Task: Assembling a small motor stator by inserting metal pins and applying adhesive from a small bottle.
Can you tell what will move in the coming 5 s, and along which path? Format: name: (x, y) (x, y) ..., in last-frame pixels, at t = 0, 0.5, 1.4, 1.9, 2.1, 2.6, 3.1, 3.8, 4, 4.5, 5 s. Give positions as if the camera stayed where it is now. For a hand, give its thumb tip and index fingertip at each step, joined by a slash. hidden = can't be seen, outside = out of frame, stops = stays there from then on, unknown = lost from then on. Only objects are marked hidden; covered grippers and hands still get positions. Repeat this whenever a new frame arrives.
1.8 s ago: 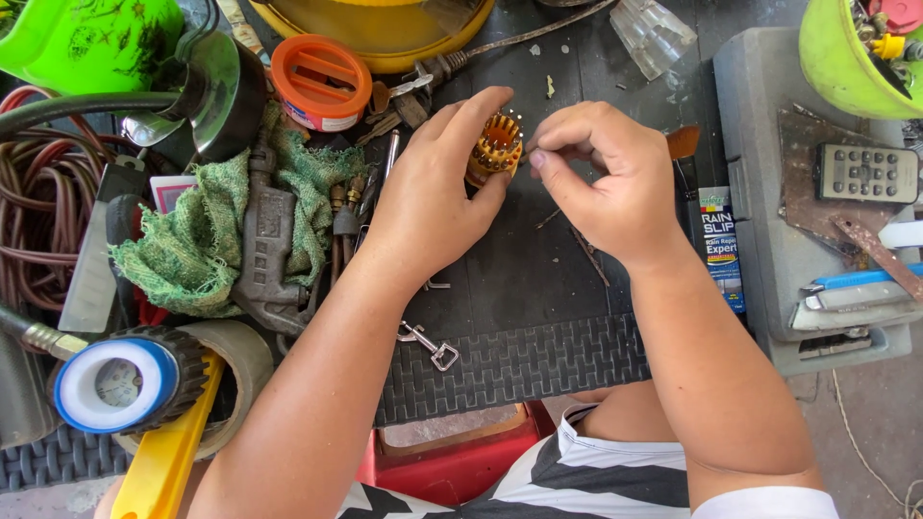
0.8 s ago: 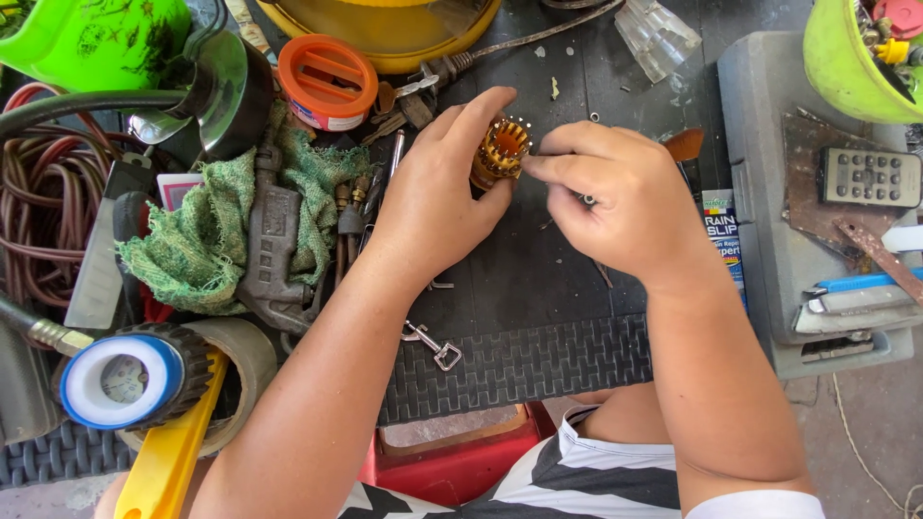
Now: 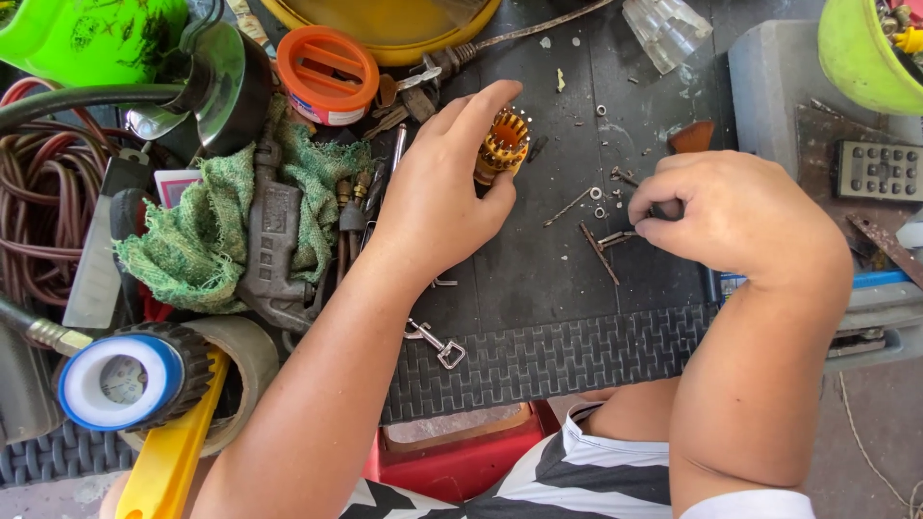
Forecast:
left hand: (501, 174)/(517, 90) (496, 176)/(523, 93) (505, 176)/(517, 90) (510, 183)/(520, 96) stops
right hand: (652, 224)/(638, 230) (642, 228)/(636, 238) (609, 149)/(607, 128) (551, 148)/(549, 140) (547, 146)/(547, 145) (542, 147)/(545, 152) (559, 162)/(529, 173) (547, 192)/(540, 188) (567, 165)/(561, 150) (556, 156)/(556, 148) (545, 158)/(546, 160)

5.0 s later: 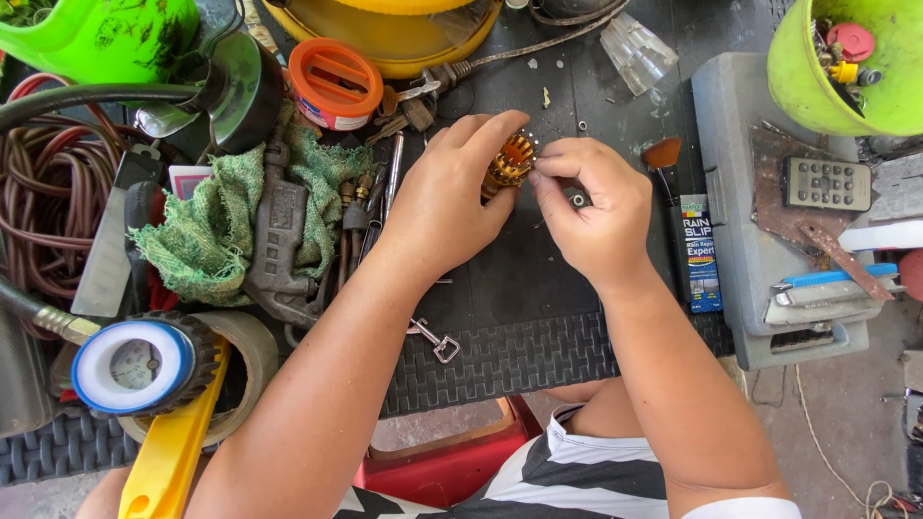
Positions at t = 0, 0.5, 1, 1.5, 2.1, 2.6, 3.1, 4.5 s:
right hand: (536, 163)/(537, 164) (539, 169)/(525, 168) (541, 161)/(536, 163) (536, 163)/(537, 165) (533, 167)/(533, 164) (585, 178)/(586, 183) (594, 233)/(597, 234) (547, 180)/(547, 182)

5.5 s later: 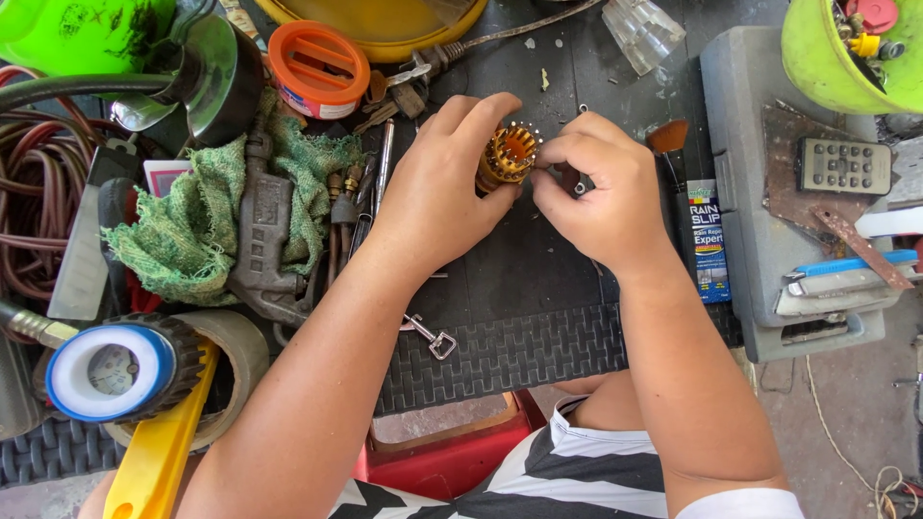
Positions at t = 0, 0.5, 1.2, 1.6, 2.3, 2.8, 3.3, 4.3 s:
left hand: (506, 187)/(516, 109) (502, 180)/(519, 104) (494, 181)/(519, 107) (495, 186)/(527, 109) (506, 184)/(521, 110) (506, 184)/(518, 109) (508, 183)/(518, 107) (483, 175)/(520, 104)
right hand: (542, 169)/(536, 166) (578, 150)/(577, 156) (640, 207)/(645, 210) (632, 206)/(630, 211) (552, 171)/(543, 173) (535, 178)/(530, 170) (527, 169)/(540, 165) (607, 179)/(590, 171)

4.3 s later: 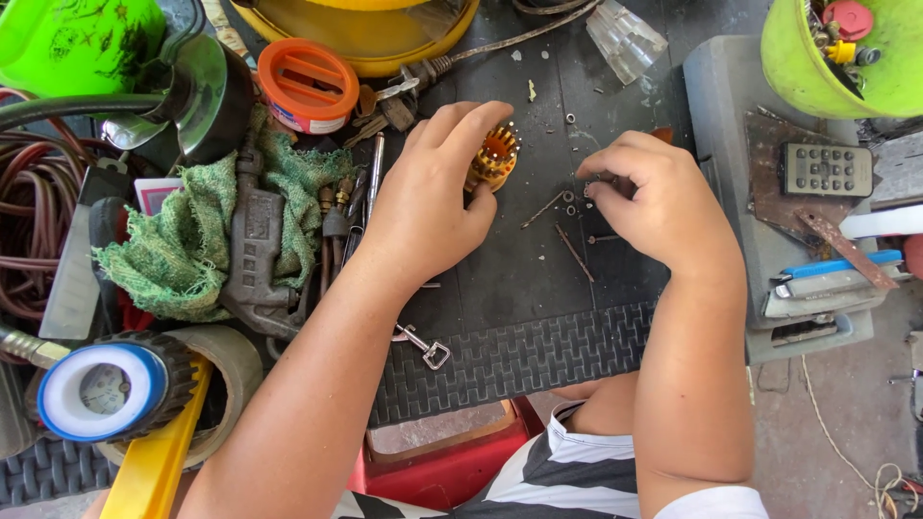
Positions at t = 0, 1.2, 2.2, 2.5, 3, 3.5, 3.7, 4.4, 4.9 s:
left hand: (473, 186)/(507, 115) (552, 230)/(567, 220) (526, 227)/(524, 222) (525, 228)/(522, 225) (522, 225)/(518, 224) (522, 223)/(517, 224) (519, 225)/(514, 220) (535, 211)/(535, 208) (537, 208)/(538, 202)
right hand: (596, 186)/(579, 178) (580, 192)/(570, 181) (591, 123)/(578, 101) (573, 115)/(567, 112) (792, 23)/(777, 35) (866, 22)/(842, 36) (617, 167)/(605, 166) (660, 74)/(656, 83) (738, 54)/(727, 56)

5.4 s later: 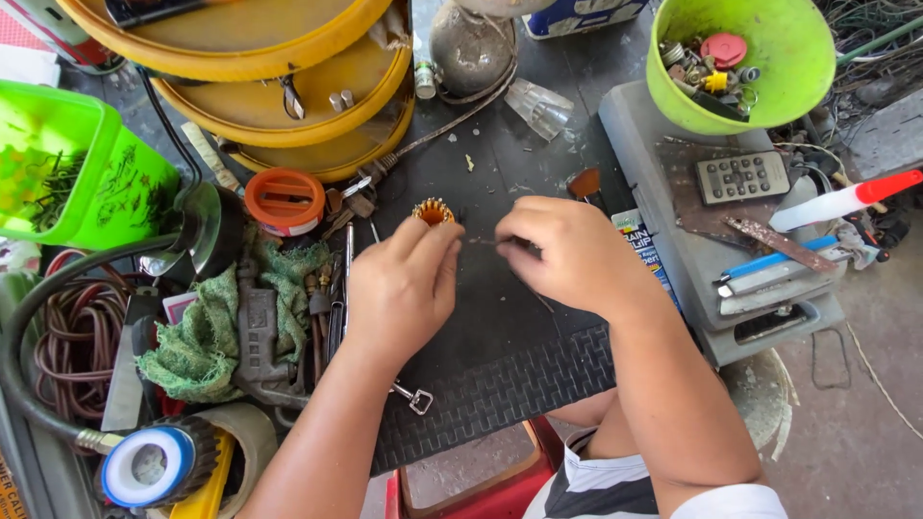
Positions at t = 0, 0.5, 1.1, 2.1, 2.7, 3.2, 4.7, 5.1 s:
thin twisted drill bit: (483, 241) (523, 280) hidden hidden hidden hidden hidden hidden
rusty metal rod: (544, 303) (524, 288) hidden hidden hidden hidden hidden hidden
short dark screw: (532, 231) (532, 231) (532, 231) (531, 229) (532, 224) (519, 257) hidden hidden
left hand: (453, 243)/(458, 234) (351, 205)/(349, 176) (384, 212)/(376, 180) (402, 214)/(395, 185) (416, 219)/(417, 195) (433, 225)/(435, 219) (441, 251)/(408, 172) (440, 254)/(417, 182)
right hand: (505, 239)/(493, 243) (538, 293)/(541, 292) (421, 320)/(424, 317) (543, 225)/(533, 226) (539, 231)/(531, 224) (527, 267)/(521, 260) (479, 200)/(461, 194) (472, 220)/(464, 219)

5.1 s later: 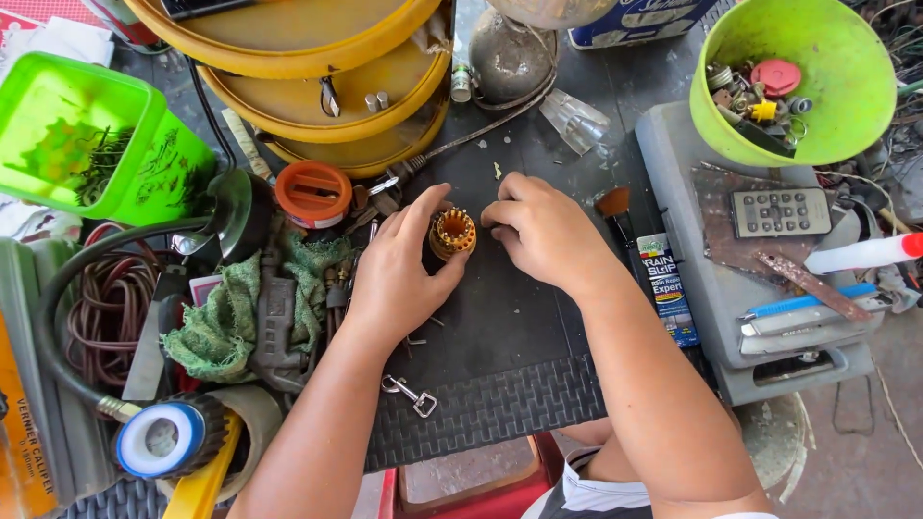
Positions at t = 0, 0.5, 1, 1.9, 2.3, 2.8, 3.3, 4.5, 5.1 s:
round orange bit holder: (453, 234) (455, 240) (468, 243) (465, 247) (468, 250) (469, 248) (464, 251) (468, 248) (471, 248)
small blue cylindrical piece: (594, 280) (594, 280) (594, 280) (594, 280) (597, 281) (597, 267) (427, 90) (394, 94) (394, 94)
small silver metal piece: (586, 272) (586, 272) (586, 272) (586, 272) (586, 272) (586, 272) hidden (582, 282) (614, 289)
left hand: (461, 258)/(445, 184) (456, 263)/(456, 188) (459, 267)/(479, 203) (468, 266)/(462, 193) (469, 270)/(472, 197) stops
right hand: (496, 225)/(488, 224) (511, 213)/(496, 207) (519, 215)/(502, 206) (804, 91)/(803, 84) (609, 285)/(598, 272) (598, 274)/(595, 261) (434, 91)/(424, 69) (591, 274)/(578, 267) (614, 290)/(607, 289)

